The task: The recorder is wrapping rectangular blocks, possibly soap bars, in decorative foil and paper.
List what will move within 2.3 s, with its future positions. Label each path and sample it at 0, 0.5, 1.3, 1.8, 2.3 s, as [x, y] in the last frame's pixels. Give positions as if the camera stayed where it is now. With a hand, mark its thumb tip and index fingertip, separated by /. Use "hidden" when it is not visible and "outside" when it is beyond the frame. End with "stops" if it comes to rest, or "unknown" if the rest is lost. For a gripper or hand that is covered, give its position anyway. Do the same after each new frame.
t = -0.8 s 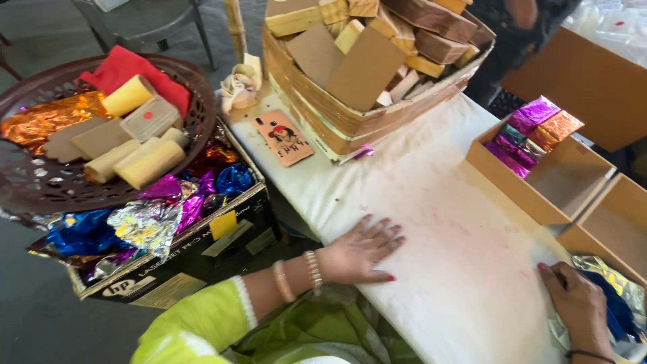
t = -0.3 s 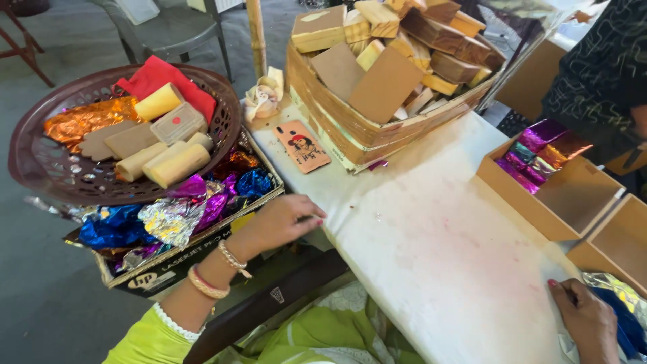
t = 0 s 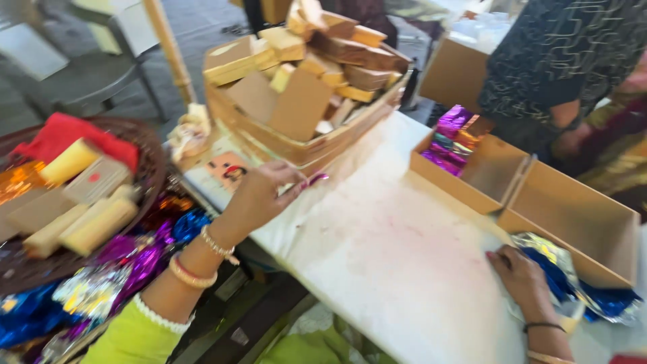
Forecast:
wooden block with two round holes: [301, 20] [317, 21] [400, 38] [598, 257] [524, 254]
flat wooden piece: hidden hidden [405, 39] [537, 247] [527, 272]
blue and silver foil sheet: [566, 278] [566, 278] [566, 278] [566, 278] [591, 300]
left hand: [303, 189]/[302, 184] [359, 58]/[364, 29] [387, 55]/[395, 36] [518, 260]/[562, 250] [480, 258]/[496, 228]
right hand: [490, 257]/[498, 259] [491, 273]/[500, 278] [496, 272]/[505, 279] [532, 265]/[549, 253] [542, 312]/[564, 300]

